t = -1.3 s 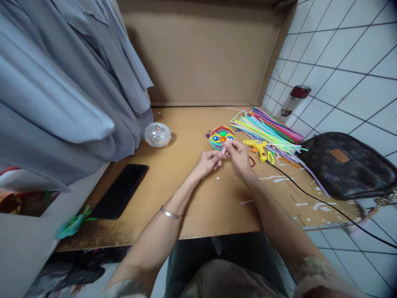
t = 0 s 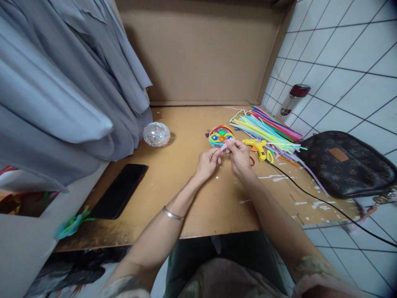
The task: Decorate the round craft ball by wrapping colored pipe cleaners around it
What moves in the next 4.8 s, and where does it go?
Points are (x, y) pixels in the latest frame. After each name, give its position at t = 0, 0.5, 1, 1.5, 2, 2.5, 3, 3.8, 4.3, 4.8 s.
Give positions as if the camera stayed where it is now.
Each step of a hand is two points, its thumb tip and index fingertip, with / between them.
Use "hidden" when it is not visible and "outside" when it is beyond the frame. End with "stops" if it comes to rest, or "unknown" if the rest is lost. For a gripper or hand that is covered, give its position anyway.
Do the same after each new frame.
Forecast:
pink pipe cleaner piece: (224, 147) (224, 147) (231, 143) (230, 143) (227, 141) (222, 140) (216, 137) (222, 127) stops
pink pipe cleaner piece: (221, 151) (217, 155) (213, 169) stops
left hand: (221, 150)/(224, 157) (217, 144)/(218, 149) (218, 152)/(219, 152) (219, 151)/(220, 151) (213, 148)/(214, 148) (209, 146)/(211, 146) (203, 140)/(203, 141) (210, 131)/(211, 134) (209, 133)/(211, 134) (210, 135)/(211, 136)
right hand: (226, 139)/(226, 145) (231, 136)/(232, 138) (243, 131)/(246, 135) (240, 133)/(244, 136) (241, 133)/(241, 135) (237, 139)/(231, 138) (234, 136)/(228, 138) (234, 132)/(233, 133) stops

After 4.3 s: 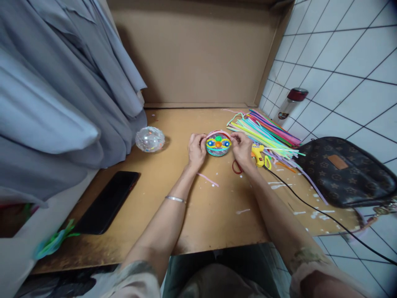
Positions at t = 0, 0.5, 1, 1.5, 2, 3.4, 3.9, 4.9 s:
pink pipe cleaner piece: (218, 132) (218, 132) (218, 136) (218, 137) (218, 137) (217, 140) stops
left hand: (205, 138)/(207, 139) (206, 140)/(207, 141) (206, 143)/(206, 144) stops
right hand: (231, 139)/(229, 139) (231, 140)/(228, 139) (231, 144)/(227, 143) (230, 143)/(230, 140) (229, 143)/(230, 141) (226, 145)/(230, 143) stops

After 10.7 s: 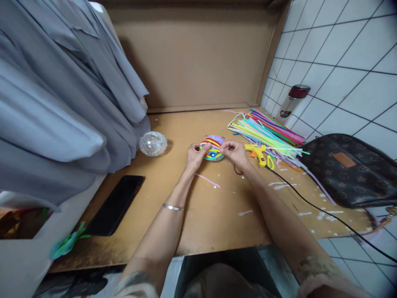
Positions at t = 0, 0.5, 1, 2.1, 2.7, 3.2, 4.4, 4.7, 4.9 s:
pink pipe cleaner piece: (213, 144) (214, 142) (212, 144) (214, 141) (217, 138) (218, 139) (227, 130) (220, 131) (218, 133)
right hand: (220, 150)/(221, 150) (222, 146)/(223, 146) (219, 150)/(220, 150) (225, 147)/(224, 149) (234, 146)/(229, 145) (235, 147)/(230, 144) (231, 142)/(230, 147) stops

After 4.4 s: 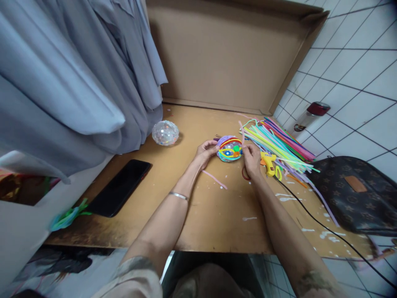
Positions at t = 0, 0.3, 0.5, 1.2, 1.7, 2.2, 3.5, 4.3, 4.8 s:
pink pipe cleaner piece: (242, 134) (235, 134) (232, 135) (225, 137) (226, 139) (228, 140) stops
left hand: (222, 148)/(216, 145) (220, 144)/(216, 144) (217, 140)/(215, 144) (207, 131)/(216, 143) (213, 133)/(214, 144) (219, 142)/(214, 145) (212, 136)/(212, 142) (215, 146)/(215, 148) (215, 147)/(214, 149)

